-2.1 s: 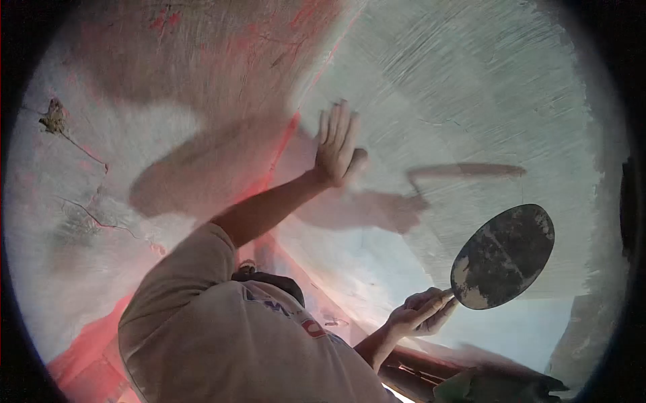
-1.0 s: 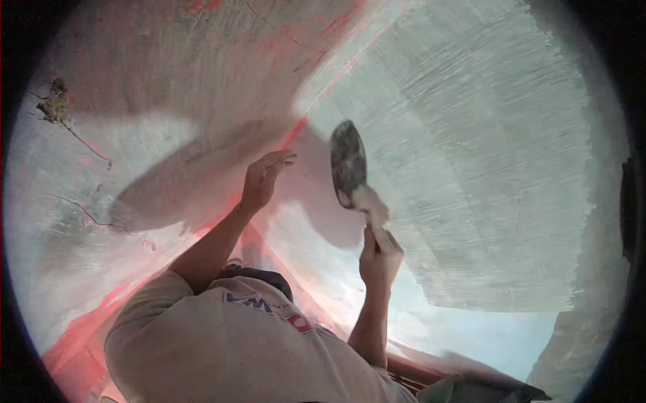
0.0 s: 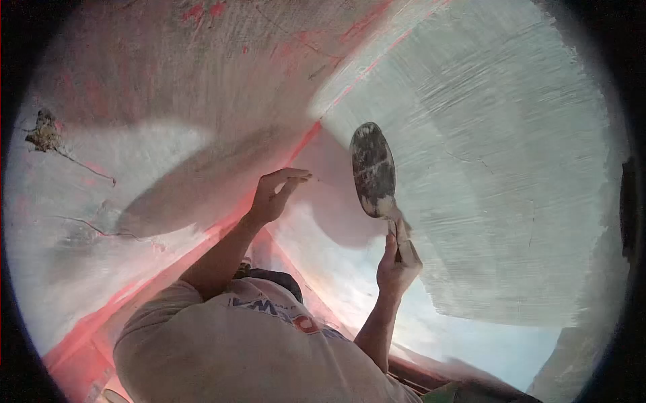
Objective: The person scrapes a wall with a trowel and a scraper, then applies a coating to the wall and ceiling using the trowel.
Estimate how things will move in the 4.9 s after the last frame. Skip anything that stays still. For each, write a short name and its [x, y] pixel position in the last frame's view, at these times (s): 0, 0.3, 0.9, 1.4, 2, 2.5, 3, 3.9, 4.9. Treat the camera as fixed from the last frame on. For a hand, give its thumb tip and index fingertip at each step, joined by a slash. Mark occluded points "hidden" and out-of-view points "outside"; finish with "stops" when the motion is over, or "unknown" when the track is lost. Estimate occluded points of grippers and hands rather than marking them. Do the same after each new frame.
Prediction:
oval metal trowel with wooden handle: [373, 173] [376, 176] [348, 151] [350, 177] [346, 176] [406, 187] [427, 234] [417, 225] [470, 347]
left hand: [295, 178]/[304, 172] [299, 183]/[310, 177] [304, 185]/[315, 183] [283, 188]/[295, 185] [295, 186]/[305, 184] [358, 163]/[371, 128] [358, 164]/[351, 123] [378, 123]/[373, 82] [371, 162]/[350, 137]
right hand: [390, 235]/[396, 221] [393, 238]/[401, 223] [371, 213]/[378, 197] [370, 225]/[375, 214] [367, 228]/[373, 218] [400, 256]/[413, 241] [404, 294]/[415, 282] [389, 288]/[402, 280] [430, 360]/[431, 350]

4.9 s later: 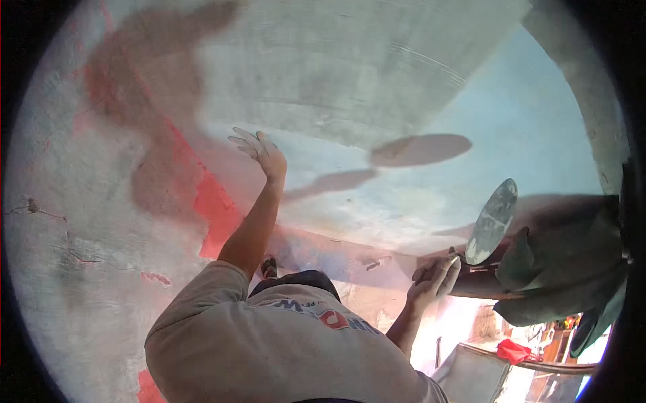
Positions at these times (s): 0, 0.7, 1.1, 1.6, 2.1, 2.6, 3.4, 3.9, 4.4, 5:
oval metal trowel with wooden handle: [491, 224] [394, 226] [397, 221] [368, 211] [365, 205] [366, 206] [371, 201] stops
left hand: [267, 131]/[240, 128] [372, 214]/[386, 213] [385, 216]/[390, 213] [360, 198]/[365, 201] [367, 193]/[368, 193] [365, 194]/[367, 194] [369, 189]/[370, 190] stops
right hand: [451, 263]/[448, 251] [398, 268]/[401, 258] [406, 232]/[404, 226] [381, 201]/[374, 207] [381, 192]/[373, 197] [377, 194]/[370, 202] [384, 189]/[375, 198] stops

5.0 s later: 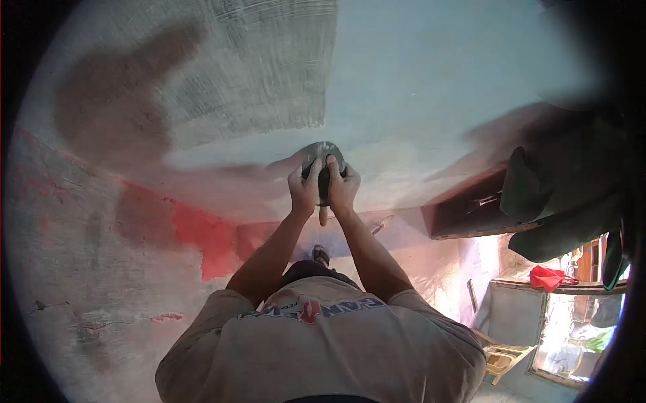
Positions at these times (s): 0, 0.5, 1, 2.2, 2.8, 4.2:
oval metal trowel with wooden handle: [323, 175] [318, 191] [325, 184] [324, 179] [323, 172] [324, 167]
left hand: [317, 162]/[320, 163] [313, 175]/[317, 176] [320, 169]/[324, 172] [318, 165]/[320, 165] [317, 157]/[320, 159] [318, 151]/[319, 153]
right hand: [331, 159]/[328, 170] [326, 171]/[324, 186] [333, 163]/[332, 179] [331, 159]/[331, 174] [331, 149]/[329, 163] [332, 144]/[332, 162]

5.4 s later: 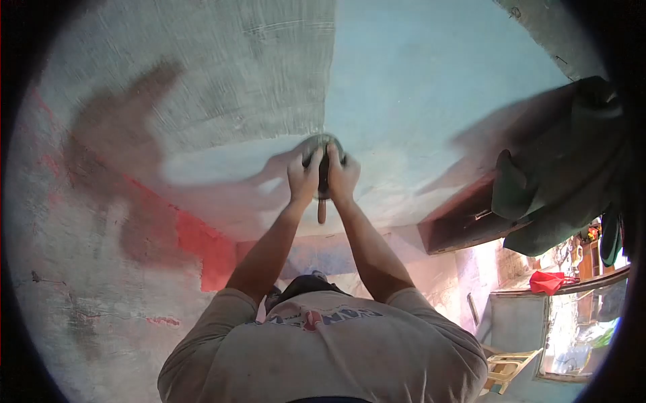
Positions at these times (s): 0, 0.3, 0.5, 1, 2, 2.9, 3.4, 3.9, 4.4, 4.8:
oval metal trowel with wooden handle: [323, 168] [323, 157] [321, 188] [319, 188] [320, 193] [319, 164] [321, 173] [320, 183] [320, 195] [319, 186]
left hand: [320, 151]/[319, 150] [318, 142]/[319, 143] [317, 170]/[319, 172] [315, 172]/[317, 173] [316, 176]/[317, 179] [315, 148]/[315, 152] [315, 155]/[317, 156] [316, 163]/[316, 162] [318, 179]/[320, 182] [317, 171]/[320, 174]
right hand: [332, 145]/[332, 162] [331, 133]/[330, 149] [328, 166]/[328, 184] [325, 167]/[327, 182] [326, 169]/[326, 183] [328, 141]/[327, 159] [327, 150]/[329, 166] [327, 157]/[326, 173] [327, 173]/[324, 185] [326, 166]/[326, 179]

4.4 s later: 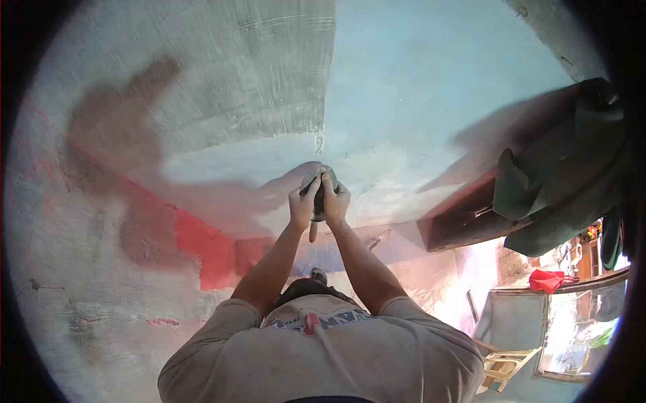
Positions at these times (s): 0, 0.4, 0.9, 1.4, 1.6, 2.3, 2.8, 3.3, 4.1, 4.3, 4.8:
oval metal trowel with wooden handle: [319, 194] [319, 185] [320, 182] [320, 196] [319, 182] [321, 180] [317, 190] [315, 184] [315, 191] [315, 181] [315, 186]
left hand: [318, 179]/[320, 181] [316, 170]/[319, 172] [318, 169]/[319, 172] [316, 179]/[319, 180] [318, 168]/[320, 173] [318, 164]/[322, 171] [314, 174]/[317, 177] [314, 169]/[317, 172] stops
right hand: [327, 172]/[323, 184] [325, 164]/[325, 177] [326, 162]/[326, 174] [326, 171]/[327, 181] [325, 160]/[324, 172] [327, 161]/[327, 174] [324, 169]/[324, 180] [322, 163]/[322, 179] [321, 171]/[323, 185] [321, 159]/[322, 174] [322, 163]/[322, 177]

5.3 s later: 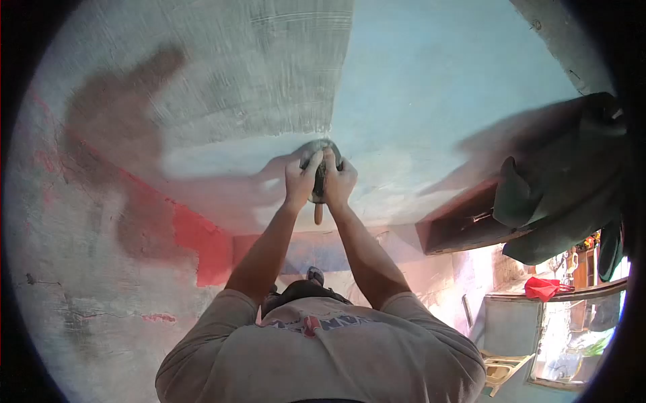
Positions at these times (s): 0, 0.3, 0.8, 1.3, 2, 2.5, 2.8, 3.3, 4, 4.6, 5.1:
oval metal trowel with wooden handle: [320, 173] [320, 164] [318, 180] [318, 175] [321, 176] [325, 160] [322, 187] [322, 191] [319, 193] [317, 192] [318, 178]
left hand: [318, 157]/[320, 158] [318, 147]/[319, 149] [318, 161]/[320, 165] [319, 155]/[321, 155] [322, 153]/[322, 154] [325, 138]/[325, 145] [318, 168]/[321, 173] [318, 185]/[323, 188] [314, 183]/[319, 184] [313, 182]/[317, 182] [315, 171]/[319, 171]
right hand: [329, 152]/[329, 169] [329, 139]/[329, 158] [326, 158]/[326, 173] [328, 152]/[329, 167] [331, 150]/[330, 169] [335, 136]/[333, 154] [329, 183]/[325, 181] [327, 184]/[323, 186] [323, 183]/[320, 187] [322, 181]/[318, 185] [324, 171]/[320, 174]

